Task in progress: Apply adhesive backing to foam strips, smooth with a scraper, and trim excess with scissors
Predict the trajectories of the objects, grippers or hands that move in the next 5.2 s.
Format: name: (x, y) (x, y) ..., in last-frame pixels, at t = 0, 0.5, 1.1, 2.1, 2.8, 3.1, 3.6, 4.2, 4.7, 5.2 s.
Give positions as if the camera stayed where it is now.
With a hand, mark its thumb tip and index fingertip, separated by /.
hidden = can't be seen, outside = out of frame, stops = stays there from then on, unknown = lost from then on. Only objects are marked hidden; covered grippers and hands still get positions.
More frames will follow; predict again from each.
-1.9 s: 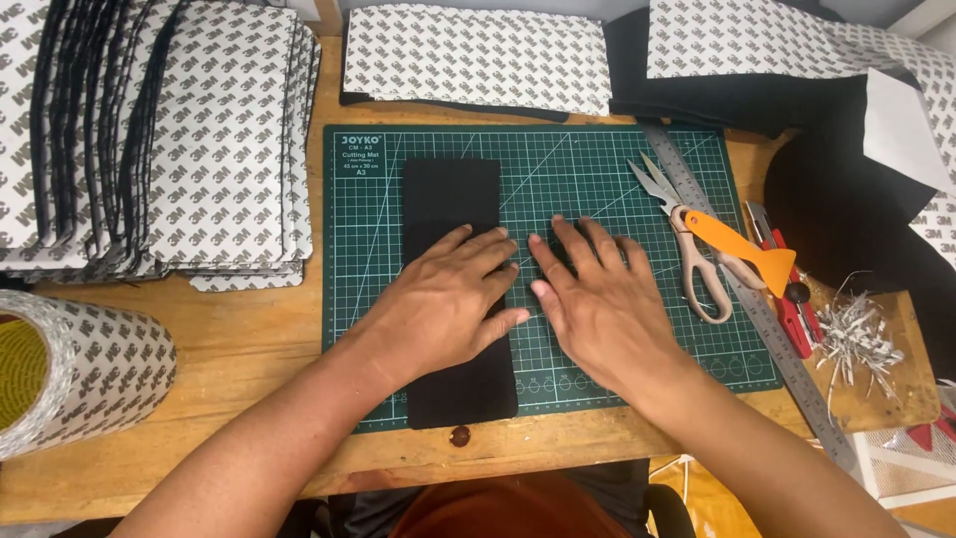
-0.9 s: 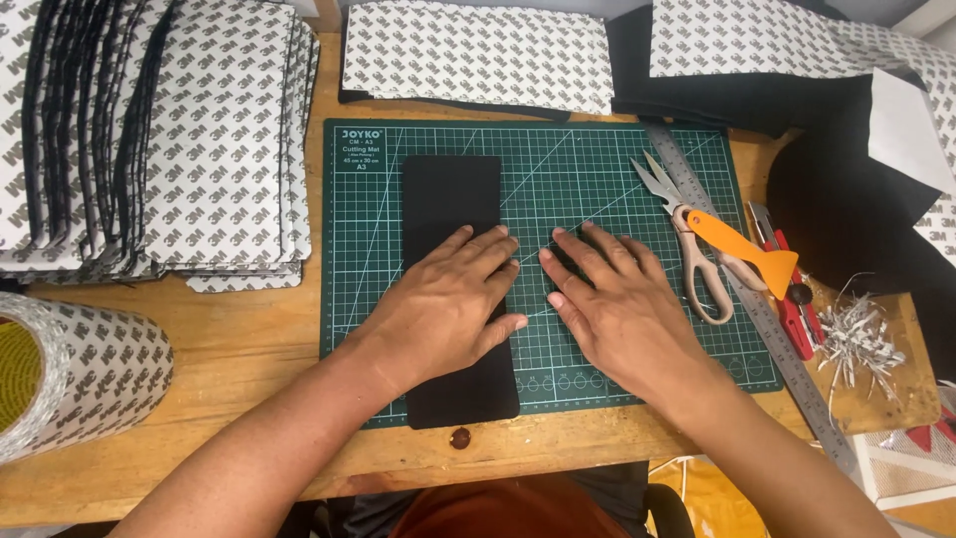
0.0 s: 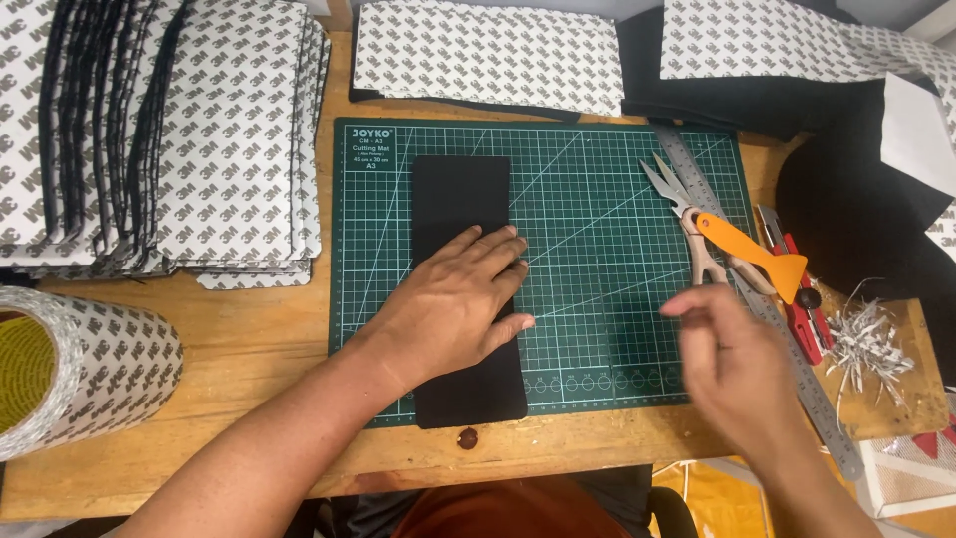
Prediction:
black foam strip: (466, 287) (466, 287) (491, 292) (521, 283) stops
white 3M adhesive sheet: (488, 57) (488, 57) (488, 57) (488, 57) (488, 57) (484, 48) (489, 15) (433, 154) (422, 148) (427, 149)
left hand: (530, 322)/(523, 268) (540, 301)/(546, 233) (467, 235)/(434, 188) (458, 248)/(427, 234) (463, 242)/(439, 226) (462, 242)/(438, 225) (456, 221)/(443, 212) (415, 166)/(425, 133) (387, 163)/(393, 134) (396, 174)/(399, 143)
right hand: (698, 331)/(669, 313) (748, 293)/(716, 264) (538, 365)/(544, 289) (627, 140)/(622, 102) (555, 115)/(558, 62) (552, 103)/(543, 72) (601, 19)/outside (522, 236)/(497, 206) (623, 177)/(618, 151) (576, 210)/(576, 197)

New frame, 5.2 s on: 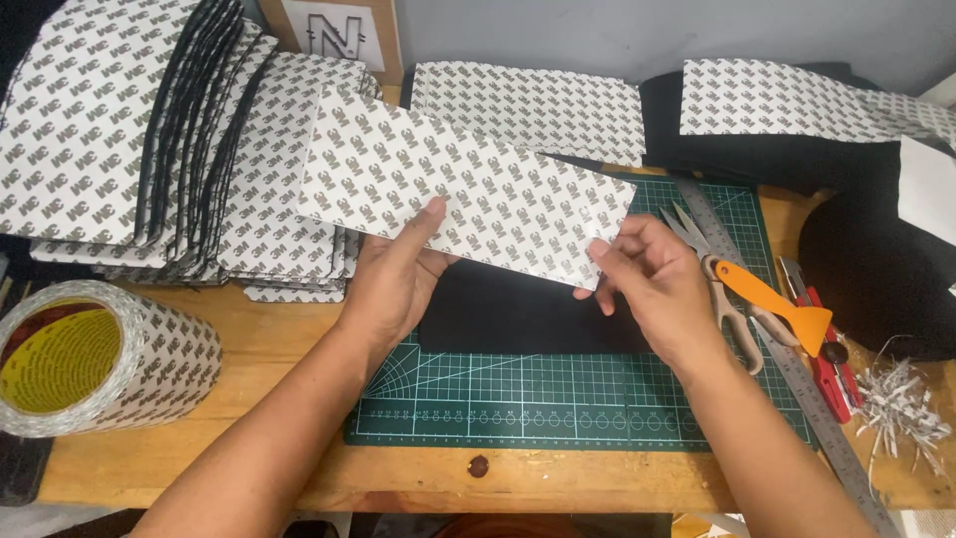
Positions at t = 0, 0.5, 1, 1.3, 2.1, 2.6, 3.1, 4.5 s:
white 3M adhesive sheet: (463, 187) (492, 193) (519, 196) (541, 215) (546, 271) (545, 276) stops
left hand: (434, 207)/(439, 180) (445, 220)/(438, 193) (405, 181)/(437, 188) (425, 190)/(435, 205) (443, 273)/(401, 286) (443, 282)/(405, 288) (446, 279)/(410, 285) (437, 274)/(402, 296)
right hand: (598, 249)/(599, 238) (626, 236)/(626, 224) (648, 230)/(645, 215) (671, 229)/(678, 217) (667, 274)/(671, 264) (661, 279)/(669, 275) (665, 279)/(676, 254) (668, 275)/(679, 267)

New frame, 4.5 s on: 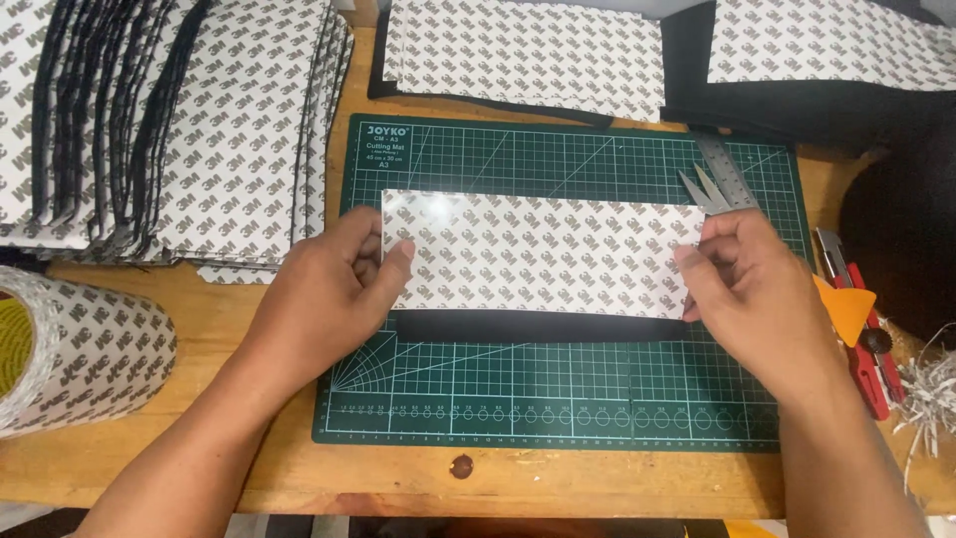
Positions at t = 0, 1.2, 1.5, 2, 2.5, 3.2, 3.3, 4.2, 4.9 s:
white 3M adhesive sheet: (542, 256) (543, 266) (544, 262) (564, 241) (579, 220) (492, 95) (496, 104) (505, 191) (494, 186)
left hand: (409, 252)/(369, 279) (409, 260)/(382, 270) (398, 248)/(384, 263) (391, 232)/(403, 250) (429, 274)/(444, 242) (533, 252)/(522, 181) (547, 256)/(529, 233) (564, 323)/(562, 259) (572, 331)/(561, 262)
right hand: (682, 252)/(696, 242) (685, 266)/(701, 244) (692, 257)/(706, 231) (711, 237)/(738, 185) (800, 231)/(789, 167) (610, 260)/(610, 185) (613, 254)/(617, 182) (605, 277)/(596, 232) (620, 269)/(586, 250)

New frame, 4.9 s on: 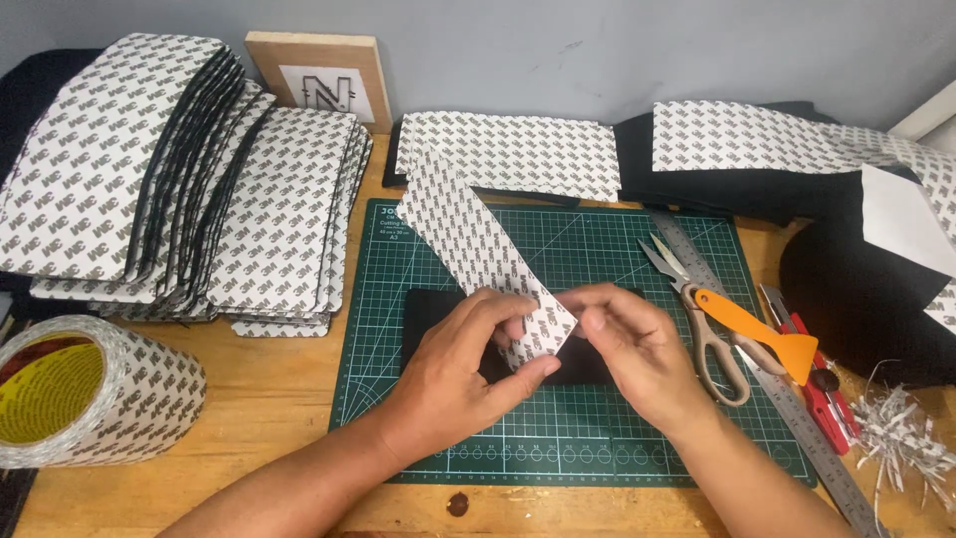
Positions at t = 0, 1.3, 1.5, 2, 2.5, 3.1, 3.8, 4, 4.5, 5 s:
white 3M adhesive sheet: (482, 251) (486, 249) (509, 248) (503, 239) stops
left hand: (549, 366)/(537, 309) (536, 346)/(541, 288) (543, 354)/(551, 305) (546, 336)/(546, 294) (543, 336)/(536, 323) (549, 345)/(541, 324) (547, 342)/(540, 324) (553, 344)/(540, 326) (548, 344)/(538, 321) (546, 347)/(534, 319)
right hand: (586, 315)/(559, 302) (570, 328)/(560, 296) (603, 300)/(591, 273) (568, 347)/(567, 264) (576, 341)/(568, 309) (574, 340)/(567, 310) (567, 341)/(559, 314) stops

